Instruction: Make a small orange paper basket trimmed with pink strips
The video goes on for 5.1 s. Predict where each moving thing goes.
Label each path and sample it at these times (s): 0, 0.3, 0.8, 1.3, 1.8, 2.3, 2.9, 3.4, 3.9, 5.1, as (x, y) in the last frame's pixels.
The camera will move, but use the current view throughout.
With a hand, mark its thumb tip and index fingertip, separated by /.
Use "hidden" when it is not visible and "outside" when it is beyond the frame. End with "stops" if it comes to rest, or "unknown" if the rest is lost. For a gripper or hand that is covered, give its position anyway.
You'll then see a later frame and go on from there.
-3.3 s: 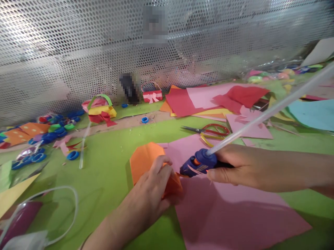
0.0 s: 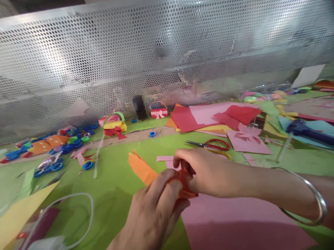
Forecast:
orange paper basket with pink trim: (163, 178) (157, 180) (154, 175) (154, 175) (146, 173) (146, 177) (158, 178) (156, 179) (158, 177) (164, 172)
left hand: (186, 196)/(184, 187) (181, 192)/(178, 186) (167, 183)/(167, 189) (171, 185)/(173, 186) (165, 179)/(171, 180) (168, 181)/(167, 186) (172, 184)/(175, 182) (169, 181)/(173, 190) (170, 183)/(174, 194) (180, 187)/(185, 198)
right hand: (184, 182)/(177, 173) (174, 182)/(165, 160) (198, 167)/(198, 175) (161, 171)/(168, 181) (169, 178)/(166, 187) (174, 181)/(168, 191) (174, 178)/(188, 192) (178, 175)/(178, 189) (180, 177)/(189, 194) (193, 184)/(194, 191)

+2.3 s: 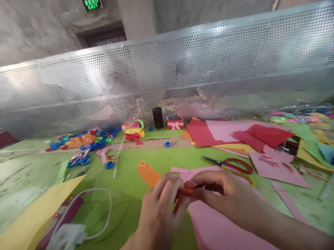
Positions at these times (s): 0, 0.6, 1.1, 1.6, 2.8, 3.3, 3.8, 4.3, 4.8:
orange paper basket with pink trim: (167, 182) (178, 185) (175, 186) (178, 185) (183, 181) (181, 181) (177, 181) (170, 186) (172, 179)
left hand: (188, 191)/(186, 194) (191, 194)/(196, 193) (188, 191)/(192, 201) (190, 193)/(194, 205) (198, 200)/(204, 212) (202, 199)/(201, 201) (204, 203)/(202, 196) (190, 191)/(192, 187) (183, 197)/(194, 190)
right hand: (193, 191)/(187, 201) (194, 189)/(208, 206) (197, 186)/(196, 201) (200, 189)/(208, 209) (212, 199)/(213, 207) unknown

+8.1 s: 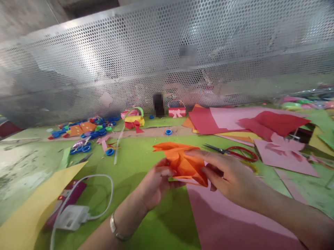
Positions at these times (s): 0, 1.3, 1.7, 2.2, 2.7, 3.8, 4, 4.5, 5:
orange paper basket with pink trim: (183, 162) (191, 167) (193, 172) (191, 166) (185, 169) (181, 147) (181, 147) (177, 152) (182, 146)
left hand: (177, 175)/(180, 162) (184, 171)/(179, 163) (186, 172)/(180, 164) (186, 166)/(178, 161) (180, 160)/(174, 158) (184, 167)/(171, 152) (183, 166)/(170, 152) (181, 164)/(167, 157) (176, 158)/(175, 153)
right hand: (204, 167)/(189, 164) (205, 188)/(208, 197) (210, 195)/(211, 206) (205, 188)/(207, 201) (197, 190)/(198, 200) (200, 166)/(188, 144) (200, 167)/(193, 137) (194, 167)/(195, 164) (198, 156)/(205, 157)

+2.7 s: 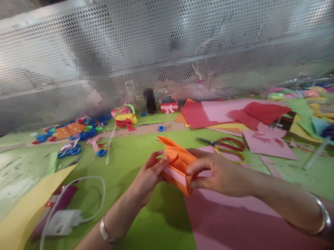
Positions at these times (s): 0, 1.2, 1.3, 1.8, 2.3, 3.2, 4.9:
orange paper basket with pink trim: (176, 165) (172, 143) (172, 143) (168, 148) (173, 142) (176, 148) (180, 174)
left hand: (171, 156)/(167, 154) (176, 162)/(162, 148) (174, 161)/(162, 149) (173, 160)/(159, 154) (167, 154)/(166, 149) (171, 157)/(169, 150) (173, 164)/(177, 163)
right hand: (188, 184)/(189, 193) (191, 160)/(179, 139) (190, 161)/(183, 132) (185, 162)/(186, 159) (189, 150)/(196, 151) (189, 155)/(189, 154) (187, 170)/(186, 167)

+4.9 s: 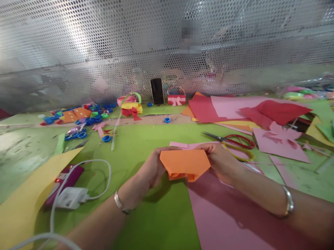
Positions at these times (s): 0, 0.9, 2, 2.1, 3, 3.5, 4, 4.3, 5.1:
orange paper basket with pink trim: (185, 164) (188, 154) (186, 162) (186, 162) (186, 166) (184, 167) (183, 166) (189, 164) (189, 178)
left hand: (179, 154)/(182, 153) (176, 151)/(179, 143) (178, 156)/(182, 157) (183, 157)/(184, 159) (175, 150)/(180, 148) (161, 156)/(173, 151) (172, 168)/(167, 165) (172, 158)/(173, 148) (175, 160)/(177, 157)
right hand: (192, 161)/(191, 158) (195, 153)/(188, 150) (196, 155)/(196, 164) (194, 155)/(192, 161) (192, 150)/(189, 151) (195, 152)/(185, 152) unknown

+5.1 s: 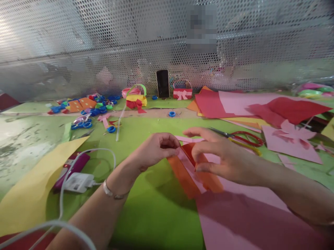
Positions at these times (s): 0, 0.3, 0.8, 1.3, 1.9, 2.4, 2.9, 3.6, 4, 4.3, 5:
orange paper basket with pink trim: (193, 170) (195, 165) (206, 168) (203, 167) (209, 166) (206, 172) stops
left hand: (179, 152)/(181, 149) (184, 150)/(185, 149) (193, 160)/(189, 173) (195, 159)/(195, 166) (201, 178)/(202, 152) (210, 197)/(209, 148) (208, 198)/(200, 147) (207, 199)/(193, 139) stops
right hand: (195, 163)/(198, 164) (196, 146)/(199, 146) (202, 149)/(202, 152) (202, 157)/(188, 144) (212, 159)/(200, 149) (210, 163)/(198, 156) (206, 158)/(198, 147) (201, 158)/(192, 144) (202, 145)/(200, 143) (200, 147)/(201, 148) (204, 159)/(202, 146)

